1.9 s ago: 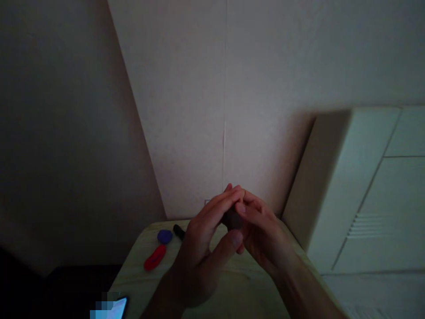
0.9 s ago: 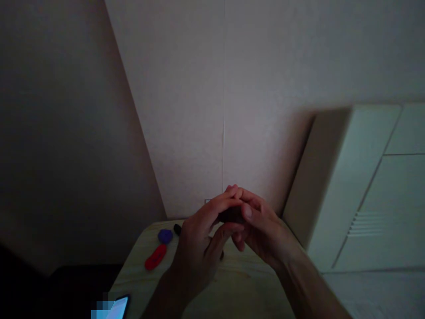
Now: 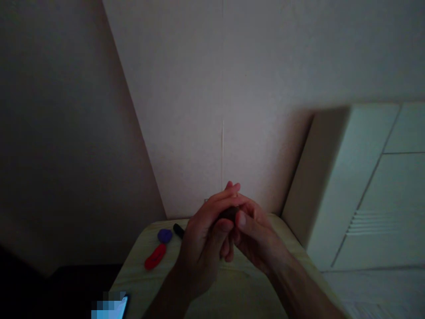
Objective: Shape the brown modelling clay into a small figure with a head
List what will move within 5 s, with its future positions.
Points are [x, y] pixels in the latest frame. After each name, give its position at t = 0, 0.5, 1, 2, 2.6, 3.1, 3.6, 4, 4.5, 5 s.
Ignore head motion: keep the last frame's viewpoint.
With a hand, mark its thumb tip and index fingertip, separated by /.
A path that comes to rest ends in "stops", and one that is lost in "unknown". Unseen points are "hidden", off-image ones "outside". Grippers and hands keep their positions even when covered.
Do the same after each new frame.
brown clay lump: [229, 214] [227, 216] [224, 218] [216, 226] [212, 226] [223, 211] [228, 207] [225, 200] [228, 203] [228, 205]
left hand: [228, 216]/[241, 199] [219, 210]/[236, 194] [217, 199]/[233, 190] [207, 195]/[216, 184] [202, 191]/[220, 189] [212, 196]/[223, 189] [235, 210]/[237, 197] [228, 204]/[226, 196] [230, 206]/[228, 196] [229, 208]/[226, 200]
right hand: [239, 210]/[223, 211] [237, 211]/[220, 212] [213, 233]/[226, 224] [216, 215]/[211, 240] [218, 212]/[217, 241] [230, 201]/[220, 223] [234, 194]/[232, 214] [229, 201]/[224, 196] [232, 209]/[229, 197] [233, 212]/[232, 197]

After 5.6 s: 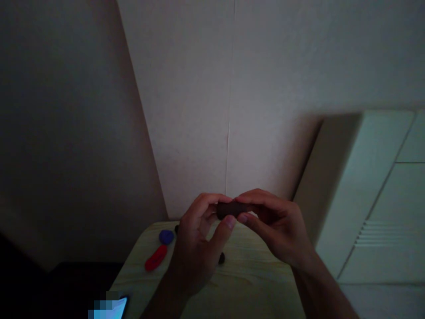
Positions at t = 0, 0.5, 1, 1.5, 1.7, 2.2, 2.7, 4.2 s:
left hand: [235, 213]/[234, 203] [236, 214]/[233, 197] [236, 213]/[234, 198] [235, 211]/[234, 198] [231, 210]/[233, 201] [228, 210]/[231, 206] [228, 208]/[226, 207] [235, 208]/[234, 191]

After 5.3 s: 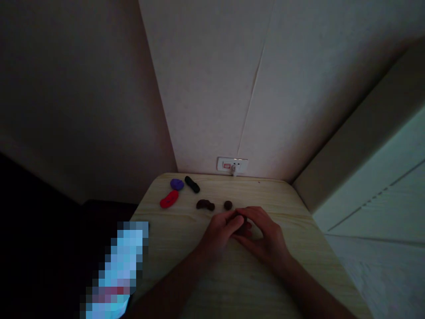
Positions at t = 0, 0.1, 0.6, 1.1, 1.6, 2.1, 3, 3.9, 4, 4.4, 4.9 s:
brown clay lump: [242, 222] [243, 224] [243, 218] [237, 211] [234, 212] [237, 218] [242, 214] stops
left hand: [247, 216]/[250, 218] [246, 218]/[249, 221] [245, 217]/[247, 216] [238, 212]/[238, 205] [240, 213]/[240, 206] [249, 227]/[245, 210] [242, 219]/[238, 210] [243, 221]/[241, 214] [242, 220]/[240, 214] [241, 215]/[237, 216] [239, 213]/[238, 210]
right hand: [234, 232]/[236, 212] [234, 234]/[237, 212] [235, 230]/[239, 204] [243, 217]/[241, 210] [237, 223]/[236, 218] [246, 219]/[241, 207] [247, 224]/[248, 212] [244, 218]/[245, 215] [244, 217]/[244, 215] [245, 216]/[242, 216] [251, 211]/[242, 214]

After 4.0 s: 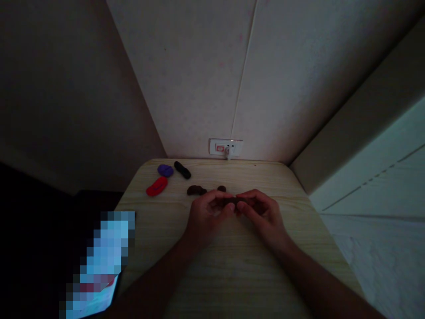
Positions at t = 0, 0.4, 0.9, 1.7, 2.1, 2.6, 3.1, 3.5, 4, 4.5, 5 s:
brown clay lump: [234, 203] [236, 205] [237, 203] [229, 199] [252, 186] [254, 185] [251, 187] [248, 189] [248, 189] [246, 189] [249, 184]
smartphone with lit screen: [102, 263] [102, 263] [102, 263] [102, 263] [102, 263] [102, 263] [107, 262] [120, 213] [144, 172] [141, 174] [141, 174]
left hand: [235, 206]/[233, 199] [234, 201]/[230, 201] [232, 199]/[231, 196] [235, 195]/[236, 198] [249, 178]/[251, 186] [205, 215]/[197, 195] [121, 258]/[106, 223] [131, 212]/[120, 186] [150, 176]/[142, 160] [129, 144]/[124, 146] [243, 175]/[240, 179]
right hand: [237, 203]/[238, 201] [238, 202]/[235, 202] [245, 196]/[236, 200] [235, 201]/[232, 195] [255, 187]/[250, 180] [262, 185]/[258, 182] [259, 187]/[256, 183] [257, 189]/[253, 185] [256, 189]/[253, 186] [254, 188]/[250, 185] [251, 183]/[246, 177]

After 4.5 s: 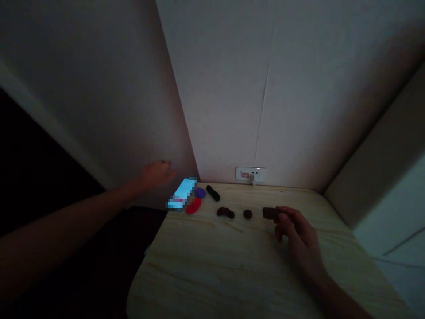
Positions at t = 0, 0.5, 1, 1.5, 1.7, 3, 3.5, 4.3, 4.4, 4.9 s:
brown clay lump: [272, 214] [273, 209] [247, 216] [245, 224] stops
left hand: [178, 171]/[174, 172] [266, 199]/[264, 203] [248, 218]/[251, 218] [247, 225]/[251, 226] [248, 224]/[252, 224] stops
right hand: [280, 213]/[276, 210] [276, 208]/[271, 202] [249, 217]/[245, 215] [249, 224]/[241, 221] [249, 224]/[242, 220] [250, 222]/[244, 217] [250, 224]/[244, 221] [252, 223]/[245, 222] [250, 224]/[244, 223] [250, 225]/[240, 217]

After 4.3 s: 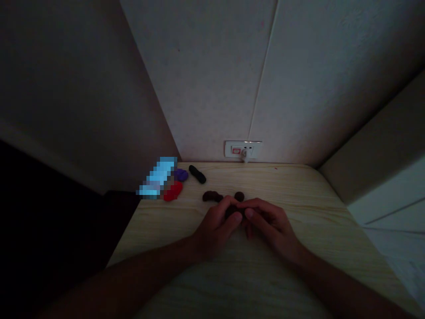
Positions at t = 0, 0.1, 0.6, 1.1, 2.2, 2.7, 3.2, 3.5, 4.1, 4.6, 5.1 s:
brown clay lump: [238, 211] [237, 213] [238, 211] [238, 212] [240, 209] [241, 210] [243, 214] [241, 217] [237, 216] [224, 214] [228, 215]
left hand: [243, 212]/[244, 214] [243, 213]/[243, 215] [242, 211]/[243, 214] [245, 212]/[245, 217] [243, 216]/[250, 205] [249, 221]/[241, 206] [251, 225]/[253, 221] [247, 217]/[253, 218] [245, 216]/[247, 213] [243, 211]/[230, 230] [248, 214]/[240, 224]
right hand: [245, 211]/[237, 210] [244, 213]/[235, 212] [243, 214]/[231, 204] [245, 211]/[233, 209] [249, 207]/[240, 198] [236, 231]/[234, 197] [239, 226]/[236, 197] [236, 230]/[234, 202] [233, 231]/[231, 199] [243, 227]/[235, 211] [250, 219]/[240, 209]

